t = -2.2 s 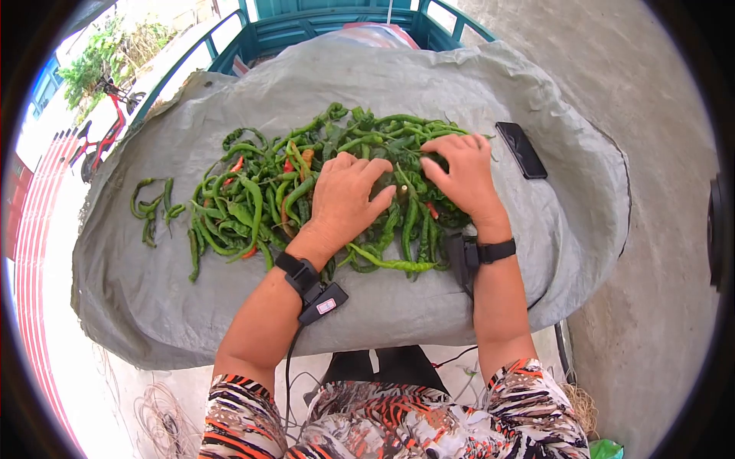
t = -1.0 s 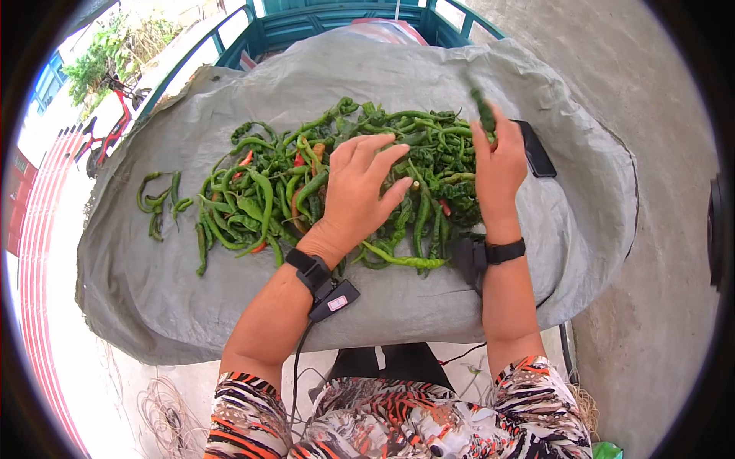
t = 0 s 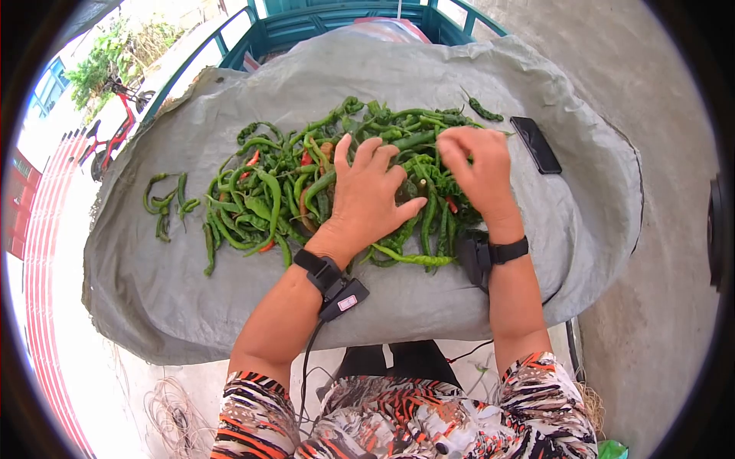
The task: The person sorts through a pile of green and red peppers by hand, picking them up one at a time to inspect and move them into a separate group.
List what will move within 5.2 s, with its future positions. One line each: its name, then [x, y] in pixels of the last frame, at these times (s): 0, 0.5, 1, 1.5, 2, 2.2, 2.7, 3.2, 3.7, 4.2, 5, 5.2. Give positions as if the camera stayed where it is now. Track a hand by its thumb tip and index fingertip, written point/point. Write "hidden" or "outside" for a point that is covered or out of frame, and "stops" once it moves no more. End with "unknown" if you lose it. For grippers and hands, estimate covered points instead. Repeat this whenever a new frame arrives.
plump dark green pepper: hidden hidden hidden hidden hidden hidden hidden hidden hidden [422, 141] [493, 110] [374, 106]
wrinkled light green pepper: hidden [420, 159] [452, 124] hidden hidden hidden hidden hidden hidden hidden hidden hidden
broad light green pepper: hidden hidden hidden hidden hidden hidden [467, 158] [463, 138] [456, 136] stops
left hand: [412, 195]/[399, 178] [394, 191]/[401, 181] [408, 192]/[409, 175] [405, 176]/[401, 157] [394, 183]/[400, 146] [384, 175]/[396, 141] [369, 164]/[389, 138] [328, 151]/[340, 127] [328, 152]/[337, 128] [348, 147]/[349, 127] [408, 183]/[398, 169] [414, 196]/[408, 179]
right hand: [445, 145]/[448, 141] [438, 164]/[429, 146] [467, 134]/[466, 118] [437, 154]/[433, 134] [426, 158]/[425, 135] [427, 173]/[423, 150] [442, 156]/[445, 136] [473, 131]/[474, 123] [385, 202]/[377, 173] [443, 144]/[446, 126] [497, 129]/[505, 111] [456, 136]/[462, 116]

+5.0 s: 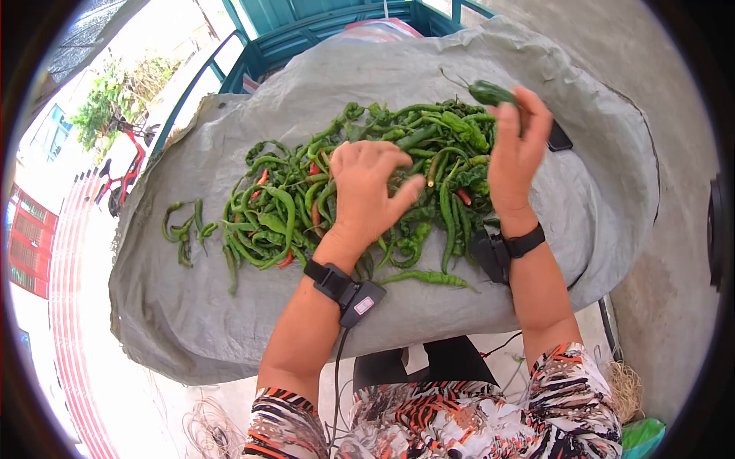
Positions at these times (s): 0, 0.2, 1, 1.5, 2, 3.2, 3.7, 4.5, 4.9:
small curved dark green pepper: [481, 95] [481, 95] [481, 95] [476, 93] [444, 105] hidden hidden hidden hidden
plump dark green pepper: [491, 93] [374, 109] [374, 109] [374, 109] [374, 109] hidden hidden hidden hidden
left hand: [414, 180]/[402, 168] [422, 192]/[413, 176] [392, 171]/[380, 152] [398, 174]/[382, 173] [398, 173]/[384, 171] [405, 170]/[395, 156] [387, 154]/[374, 140] [393, 167]/[392, 152] [379, 116]/[378, 96]
right hand: [494, 111]/[499, 91] [454, 125]/[457, 103] [452, 123]/[461, 94] [475, 92]/[487, 83] [450, 102]/[458, 106] [416, 106]/[407, 80] [433, 142]/[431, 98] [456, 83]/[442, 77] [477, 127]/[470, 110]

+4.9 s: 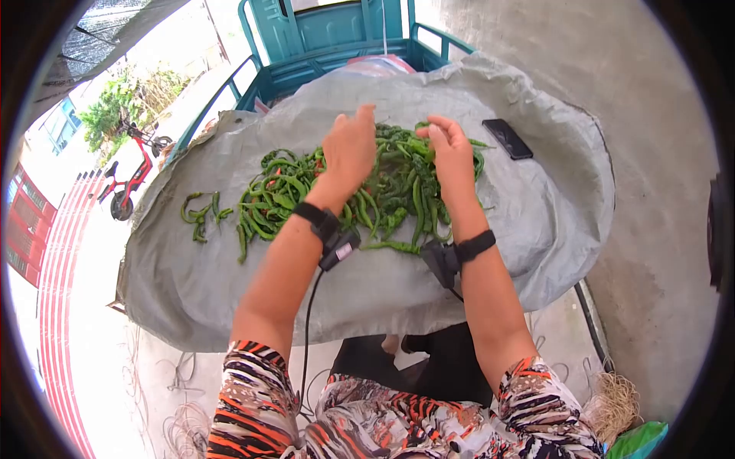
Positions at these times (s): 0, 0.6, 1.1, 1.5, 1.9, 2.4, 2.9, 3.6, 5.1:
slender green pepper: hidden hidden hidden hidden hidden [344, 178] [360, 174] [375, 128] hidden
thin yellow-brown pepper: hidden hidden hidden hidden hidden hidden [342, 167] [342, 188] [419, 143]
left hand: [367, 124]/[368, 112] [398, 210]/[403, 194] [384, 182]/[378, 173] [384, 171]/[379, 157] [338, 184]/[326, 179] [336, 209]/[322, 206] [350, 203]/[341, 191] [342, 210]/[334, 208] [372, 178]/[383, 166]
right hand: [432, 130]/[429, 120] [446, 141]/[443, 134] [423, 148]/[418, 142] [398, 160]/[393, 156] [439, 144]/[441, 134] [391, 164]/[388, 158] [362, 183]/[363, 173] [383, 158]/[389, 138] [426, 151]/[421, 159]

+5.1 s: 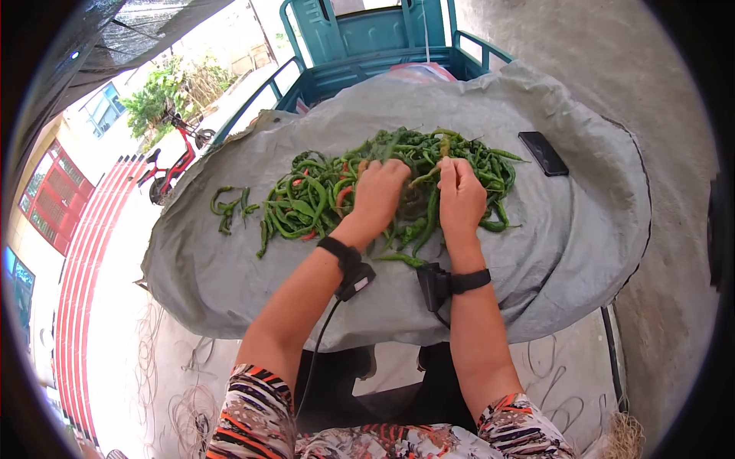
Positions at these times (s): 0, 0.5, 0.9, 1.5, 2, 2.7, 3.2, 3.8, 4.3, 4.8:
long light green pepper: [401, 258] [401, 258] [401, 258] [401, 258] [439, 276] [390, 213] [358, 173] stops
left hand: [394, 186]/[406, 174] [375, 175]/[381, 166] [361, 184]/[364, 176] [339, 142]/[339, 131] [427, 280]/[430, 268] [374, 174]/[371, 152] [411, 166]/[411, 191] [423, 210]/[421, 170] [442, 200]/[438, 185] [399, 164]/[400, 148]
right hand: [448, 160]/[444, 168] [416, 183]/[415, 164] [430, 176]/[425, 166] [488, 171]/[495, 159] [509, 178]/[514, 168] [442, 194]/[456, 172] [423, 192]/[430, 177] [472, 188]/[495, 176] [459, 176]/[464, 168] [445, 169]/[454, 157]

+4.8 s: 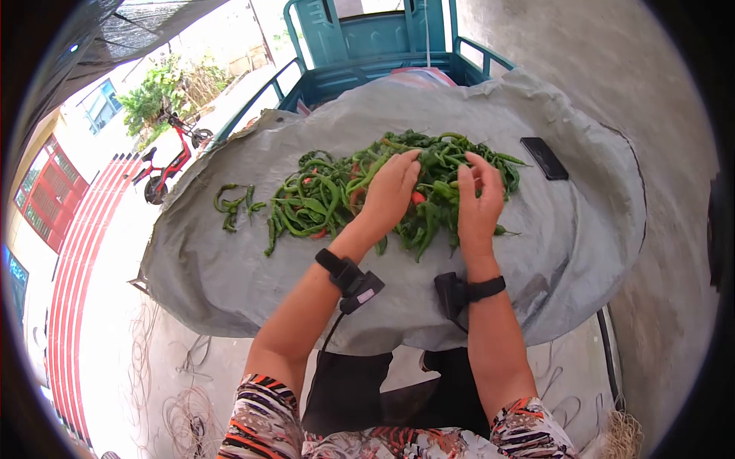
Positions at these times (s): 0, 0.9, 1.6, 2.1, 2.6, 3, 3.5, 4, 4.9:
short bright red pepper: [418, 197] hidden hidden [415, 198] [410, 199] [423, 161] [393, 153] stops
stubby light green pepper: hidden hidden [436, 194] [467, 156] hidden hidden hidden hidden hidden
left hand: [417, 164]/[417, 148] [421, 195]/[423, 177] [420, 198]/[426, 185] [407, 189]/[405, 176] [395, 208]/[397, 199] [403, 214]/[398, 210] [395, 206]/[396, 207] [421, 258]/[435, 218] [406, 183]/[406, 181]
right hand: [461, 170]/[468, 158] [456, 174]/[446, 177] [472, 170]/[466, 166] [468, 167]/[482, 150] [417, 214]/[410, 191] [435, 155]/[435, 147] [402, 223]/[401, 207] [443, 185]/[444, 171] [459, 191]/[447, 166]

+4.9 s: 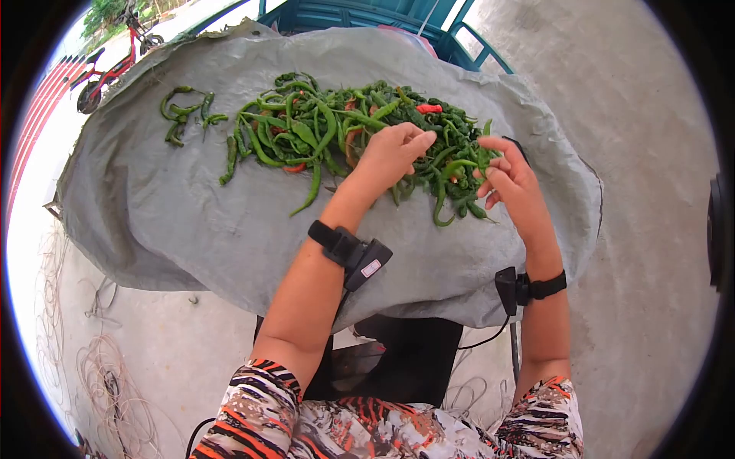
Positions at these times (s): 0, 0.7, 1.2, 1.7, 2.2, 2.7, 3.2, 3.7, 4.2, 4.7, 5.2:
short pointed green pepper: hidden hidden hidden [428, 142] [436, 104] stops
tapered green pepper: hidden hidden hidden hidden [414, 151] [404, 234] [404, 234] [407, 233] hidden hidden hidden
long curved green pepper: [365, 118] [365, 118] [365, 118] [365, 118] [365, 118] [365, 118] [365, 118] [365, 118] [365, 118] [365, 118] [420, 131]
left hand: [435, 143]/[426, 140] [422, 176]/[419, 155] [414, 182]/[416, 171] [436, 144]/[440, 119] [413, 123]/[421, 119] [419, 153]/[422, 144] [412, 190]/[405, 184] [386, 234]/[387, 220] [385, 175]/[369, 172] [410, 157]/[403, 153] [404, 111]/[404, 114]
right hand: [492, 172]/[482, 144] [471, 147]/[477, 128] [443, 163]/[445, 155] [441, 134]/[434, 135] [463, 127]/[463, 117] [447, 165]/[446, 152] [434, 194]/[435, 183] [478, 120]/[482, 114] [405, 188]/[418, 184] [477, 132]/[473, 142] [443, 162]/[445, 171]

